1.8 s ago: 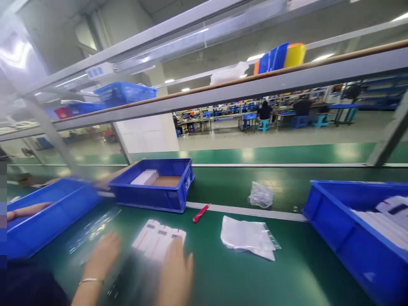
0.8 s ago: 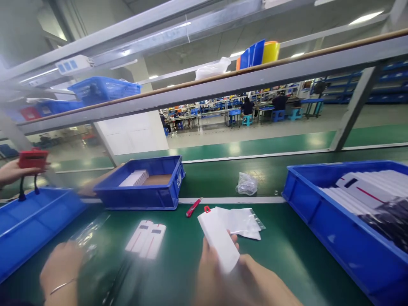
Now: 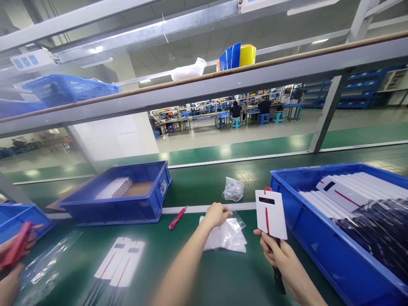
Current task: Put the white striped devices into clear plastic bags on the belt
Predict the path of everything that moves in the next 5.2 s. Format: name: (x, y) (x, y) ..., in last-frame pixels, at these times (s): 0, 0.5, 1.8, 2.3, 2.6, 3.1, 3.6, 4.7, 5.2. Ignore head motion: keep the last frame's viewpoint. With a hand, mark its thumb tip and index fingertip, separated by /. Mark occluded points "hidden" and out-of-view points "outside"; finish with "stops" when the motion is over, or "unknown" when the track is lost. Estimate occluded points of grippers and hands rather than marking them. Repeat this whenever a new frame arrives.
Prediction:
white device with red stripe and black cord: (271, 214) (265, 215) (236, 204) (207, 212) (204, 216) (202, 220) (199, 229) (206, 221) (197, 234)
clear plastic bag: (232, 223) (216, 218) (189, 234) (196, 257) (191, 266) (190, 273) (192, 261) (192, 252) (194, 261)
left hand: (233, 214)/(230, 215) (210, 209)/(208, 214) (175, 220)/(179, 228) (187, 243)/(186, 253) (186, 244)/(185, 254) (187, 244)/(188, 253) (188, 242)/(189, 235) (185, 239)/(181, 235) (195, 249)/(191, 258)
right hand: (259, 229)/(256, 235) (249, 232)/(252, 242) (229, 221)/(236, 228) (198, 235)/(204, 243) (197, 241)/(205, 250) (195, 244)/(202, 253) (193, 248)/(203, 258) (195, 246)/(203, 253) (191, 254)/(198, 262)

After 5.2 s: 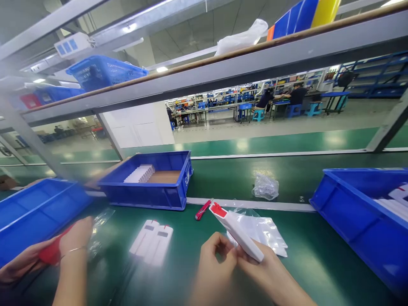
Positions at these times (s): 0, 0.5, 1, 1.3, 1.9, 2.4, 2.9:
white device with red stripe and black cord: (237, 231) (243, 221) (235, 222) (234, 228) (239, 228) (236, 235) (237, 231)
clear plastic bag: (236, 259) (237, 252) (241, 262) (245, 258) (244, 265) (236, 267) (234, 267)
left hand: (237, 248)/(232, 255) (230, 243)/(229, 252) (245, 268)/(245, 274) (235, 249)/(236, 257) (236, 254)/(232, 256) (234, 254)/(230, 255) (230, 244)/(225, 254)
right hand: (233, 252)/(239, 261) (241, 237)/(242, 247) (235, 252)/(239, 257) (242, 249)/(248, 253) (252, 269)/(252, 265) (256, 277)/(254, 268) (247, 255)/(253, 270)

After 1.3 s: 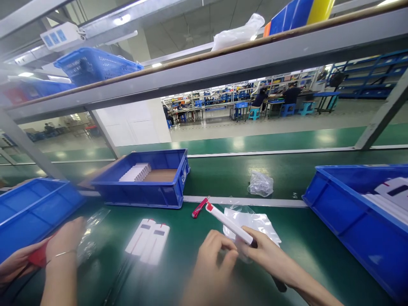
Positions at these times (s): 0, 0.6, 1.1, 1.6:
clear plastic bag: (241, 253) (239, 260) (232, 262) (230, 263)
left hand: (231, 246)/(232, 253) (232, 250)/(228, 252) (230, 250)/(226, 252) (226, 241)/(221, 251)
right hand: (238, 245)/(243, 248) (248, 264)/(247, 260) (251, 272)/(249, 263) (242, 251)/(248, 265)

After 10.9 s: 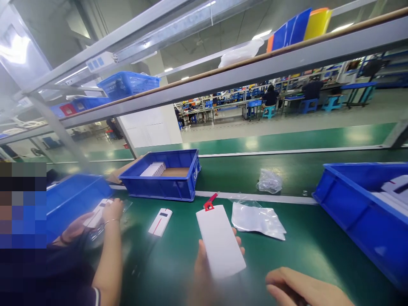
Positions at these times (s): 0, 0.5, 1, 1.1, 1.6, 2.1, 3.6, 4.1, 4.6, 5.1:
white device with red stripe and black cord: (220, 241) (308, 220) (341, 220) (348, 220) (261, 194) (244, 195) (234, 201) (229, 208) (229, 214) (231, 212)
clear plastic bag: hidden (262, 215) (255, 207) (258, 209) (253, 242) (244, 238) (239, 231) (241, 232) (242, 238) (241, 240)
left hand: (205, 219)/(209, 209) (255, 206)/(262, 209) (263, 207)/(258, 203) (263, 201)/(258, 202) (248, 221)/(240, 229) (237, 217)/(232, 229) (240, 230)/(240, 237) (235, 228)/(241, 219) (242, 239)/(239, 238) (232, 227)/(233, 236)

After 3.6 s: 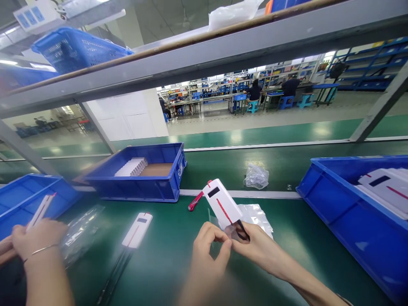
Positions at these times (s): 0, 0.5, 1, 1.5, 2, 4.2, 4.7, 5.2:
white device with red stripe and black cord: (222, 204) (217, 214) (217, 221) (218, 218) (229, 225) hidden hidden (256, 188)
clear plastic bag: (228, 242) (230, 244) (231, 250) (230, 254) hidden (218, 249) (219, 249) (222, 246)
left hand: (229, 242)/(230, 251) (223, 239)/(231, 228) (232, 251)/(228, 251) (220, 238)/(221, 249) (195, 220)/(193, 227) (131, 229)/(122, 241) (213, 237)/(212, 243) (211, 227)/(209, 233)
right hand: (227, 237)/(227, 238) (233, 245)/(245, 248) (239, 250)/(243, 255) (236, 248)/(243, 252) (271, 223)/(253, 214) unknown

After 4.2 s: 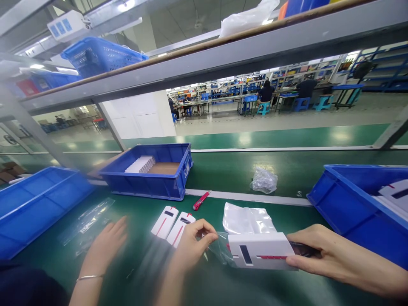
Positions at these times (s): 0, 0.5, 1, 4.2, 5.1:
white device with red stripe and black cord: hidden hidden (263, 191) (293, 295) hidden
clear plastic bag: (221, 248) (222, 248) (225, 245) outside outside
left hand: (140, 222)/(132, 232) (216, 236)/(215, 241) (216, 226)/(213, 232) outside outside

